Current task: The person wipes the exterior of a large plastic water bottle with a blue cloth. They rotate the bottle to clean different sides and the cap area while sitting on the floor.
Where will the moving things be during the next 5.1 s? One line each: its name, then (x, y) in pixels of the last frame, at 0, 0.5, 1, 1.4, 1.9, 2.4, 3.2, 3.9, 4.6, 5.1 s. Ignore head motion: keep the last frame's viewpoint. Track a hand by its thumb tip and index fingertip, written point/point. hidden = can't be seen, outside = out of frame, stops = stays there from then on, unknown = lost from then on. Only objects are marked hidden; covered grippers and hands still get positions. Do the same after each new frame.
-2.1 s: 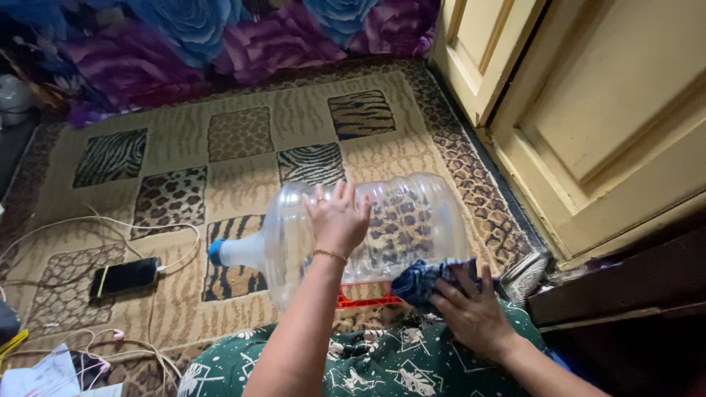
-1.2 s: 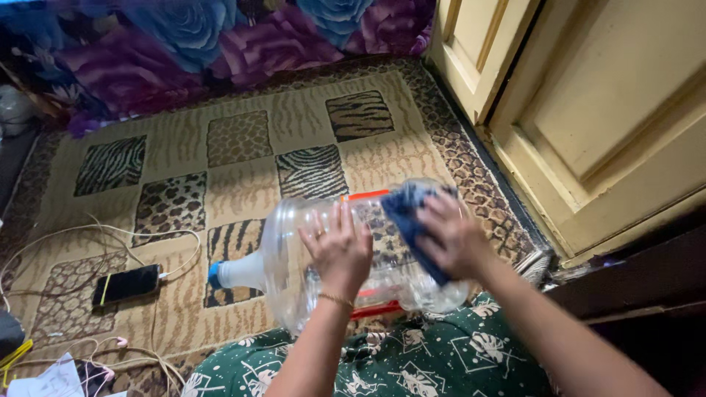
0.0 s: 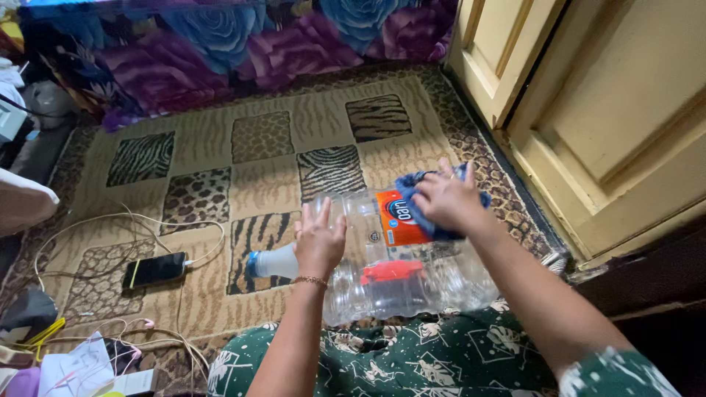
large clear plastic water bottle: (392, 254) (396, 254) (396, 252) (395, 254) (397, 256) (397, 250) (398, 251) (399, 249) (405, 246) (407, 253)
blue cloth: (432, 203) (355, 223) (360, 231) (407, 247) (385, 211) (369, 247) (413, 281) (374, 214) (378, 241) (368, 210)
left hand: (343, 217)/(327, 198) (335, 235)/(328, 215) (336, 223)/(330, 205) (341, 234)/(334, 214) (342, 247)/(332, 224) (343, 244)/(335, 219) (357, 245)/(335, 218) (350, 251)/(338, 227) (352, 250)/(323, 225) (346, 263)/(324, 239)
right hand: (414, 198)/(418, 188) (349, 224)/(349, 204) (359, 242)/(352, 218) (409, 251)/(401, 233) (368, 210)/(375, 192) (361, 256)/(359, 231) (413, 301)/(401, 276) (354, 207)/(362, 192) (367, 245)/(365, 221) (344, 193)/(358, 193)

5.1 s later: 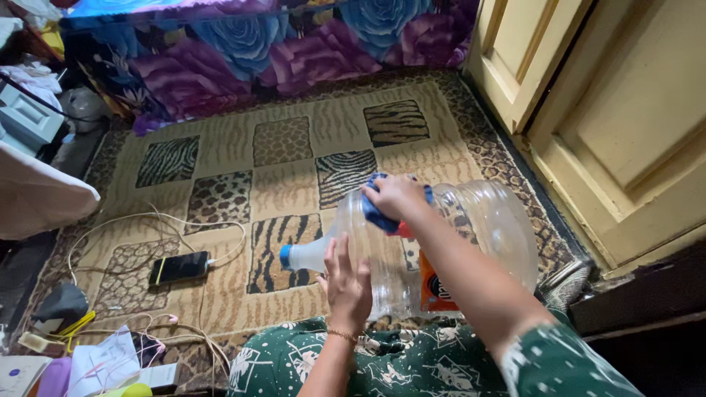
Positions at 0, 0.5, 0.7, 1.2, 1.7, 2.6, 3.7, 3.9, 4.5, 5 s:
large clear plastic water bottle: (425, 249) (426, 256) (425, 257) (425, 254) (426, 246) (424, 250) (402, 238) (399, 240) (405, 246) (406, 244)
blue cloth: (386, 206) (427, 281) (422, 235) (391, 224) (395, 238) (461, 256) (470, 273) (457, 220) (467, 215) (472, 224)
left hand: (365, 258)/(343, 233) (376, 221)/(370, 210) (375, 217)/(362, 204) (359, 204)/(361, 207) (353, 190)/(346, 180) (383, 212)/(377, 195) (422, 200)/(402, 178) (417, 217)/(398, 190) (423, 232)/(396, 199) (426, 241)/(401, 210)
right hand: (363, 188)/(376, 190) (421, 306)/(421, 278) (414, 232)/(414, 209) (374, 219)/(378, 202) (382, 243)/(380, 221) (457, 275)/(449, 253) (466, 298)/(467, 277) (461, 224)/(459, 204) (462, 219)/(462, 199) (469, 234)/(475, 209)

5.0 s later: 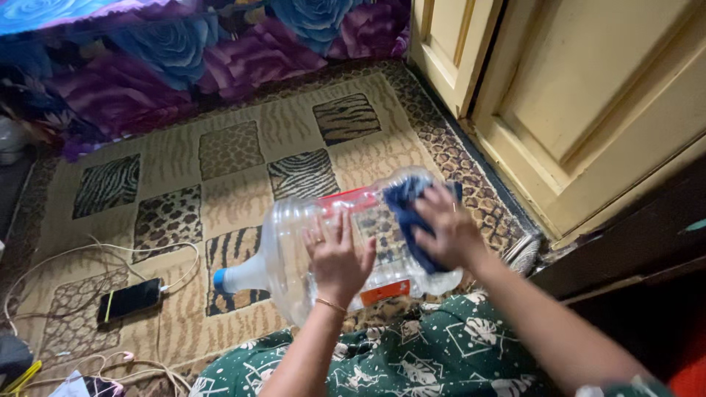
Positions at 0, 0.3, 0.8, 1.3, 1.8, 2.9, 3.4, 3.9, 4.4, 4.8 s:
large clear plastic water bottle: (355, 247) (361, 251) (367, 245) (368, 247) (361, 242) (365, 249) (370, 252) (362, 238) stops
blue cloth: (417, 218) (412, 191) (406, 264) (356, 215) (344, 275) (368, 298) (319, 214) (370, 275) (402, 190) (355, 270)
left hand: (374, 241)/(345, 213) (384, 267)/(358, 235) (318, 203)/(299, 182) (311, 228)/(299, 209) (301, 215)/(294, 204) (294, 225)/(284, 211) (307, 246)/(292, 222) (315, 213)/(289, 196) (314, 225)/(294, 208) (308, 217)/(293, 201)
right hand: (415, 229)/(418, 203) (391, 182)/(400, 175) (404, 286)/(390, 264) (331, 202)/(348, 206) (335, 309)/(326, 282) (370, 323)/(351, 314) (298, 193)/(302, 194) (364, 304)/(355, 282) (392, 175)/(393, 171) (351, 303)/(342, 281)

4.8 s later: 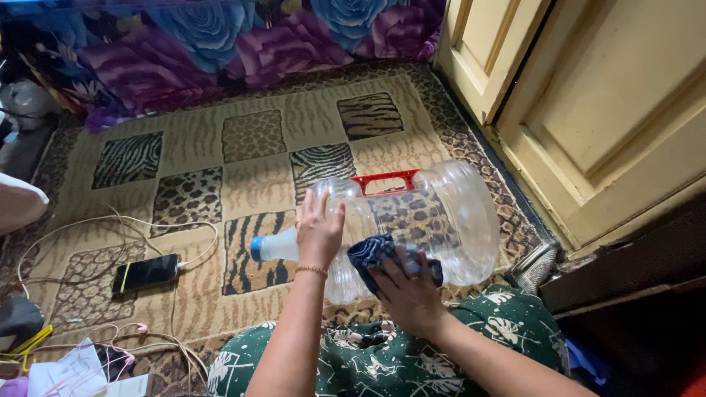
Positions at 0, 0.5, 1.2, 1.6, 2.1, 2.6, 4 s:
large clear plastic water bottle: (392, 233) (398, 241) (405, 234) (401, 239) (399, 236) (371, 241) (364, 235)
blue cloth: (386, 262) (351, 201) (364, 245) (346, 193) (424, 237) (379, 239) (418, 199)
left hand: (341, 206)/(325, 189) (335, 245)/(314, 220) (323, 225)/(321, 205) (333, 237)/(313, 218) (340, 224)/(316, 208) (304, 229)/(284, 213) (331, 214)/(315, 200)
right hand: (380, 294)/(372, 272) (337, 180)/(342, 181) (352, 254)/(344, 229) (331, 170)/(343, 179) (424, 244)/(424, 227) (348, 234)/(358, 228) (410, 195)/(408, 188)

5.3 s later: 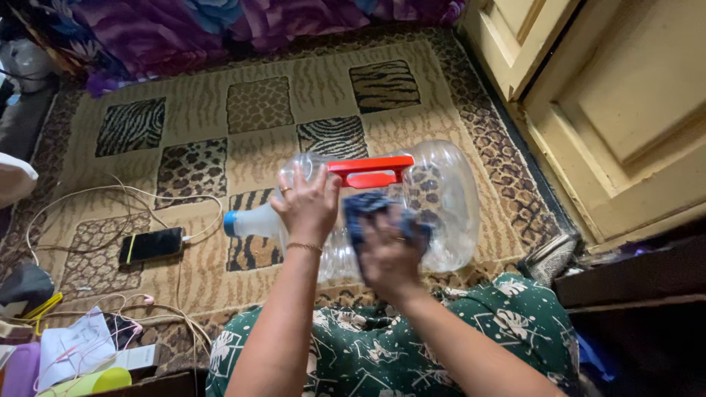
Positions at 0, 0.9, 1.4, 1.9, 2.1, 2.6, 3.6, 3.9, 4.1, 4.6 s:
large clear plastic water bottle: (370, 213) (383, 218) (388, 222) (396, 239) (394, 232) (394, 234) (397, 233) (394, 229) (391, 232) (399, 236)
blue cloth: (378, 226) (434, 168) (371, 206) (373, 178) (378, 190) (361, 185) (346, 179) (353, 193) (390, 216) (392, 164)
left hand: (336, 181)/(323, 166) (347, 237)/(326, 214) (337, 197)/(321, 172) (338, 227)/(324, 203) (338, 209)/(323, 186) (335, 225)/(323, 199) (333, 231)/(323, 205) (333, 225)/(324, 201) (354, 223)/(326, 197) (349, 238)/(334, 210)
right hand: (367, 250)/(365, 216) (424, 146)/(431, 142) (364, 216)/(354, 183) (356, 160)/(373, 168) (367, 208)/(369, 180) (342, 177)/(348, 178) (323, 166)/(338, 168) (345, 206)/(338, 183) (380, 252)/(381, 213) (375, 150)/(391, 158)

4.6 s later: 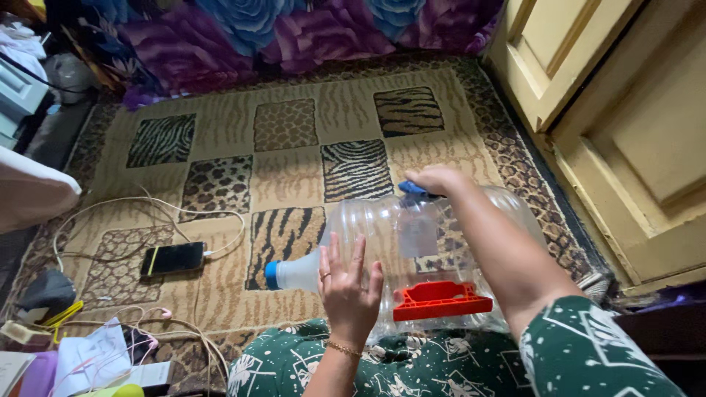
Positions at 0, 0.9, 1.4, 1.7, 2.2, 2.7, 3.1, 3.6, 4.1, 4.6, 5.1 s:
large clear plastic water bottle: (425, 265) (422, 266) (424, 257) (419, 258) (411, 268) (414, 255) (409, 262) (418, 258) (416, 258) (419, 263) (429, 262)
blue cloth: (417, 189) (453, 188) (377, 213) (445, 205) (447, 196) (488, 295) (473, 191) (487, 254) (440, 236) (411, 204) (382, 227)
left hand: (376, 266)/(362, 236) (374, 270)/(362, 241) (373, 250)/(358, 220) (369, 247)/(355, 219) (431, 228)/(420, 203) (428, 205)/(417, 181) (429, 222)/(415, 195) (424, 195)/(406, 163) (361, 215)/(339, 194) (351, 232)/(332, 209) (359, 240)/(341, 220)
right hand: (401, 174)/(416, 182) (449, 179)/(451, 179) (371, 224)/(372, 196) (453, 203)/(451, 195) (438, 184)/(448, 190) (494, 323)/(480, 296) (461, 190)/(463, 187) (479, 295)/(479, 254) (435, 241)/(426, 217) (394, 191)/(398, 193) (376, 235)/(376, 215)

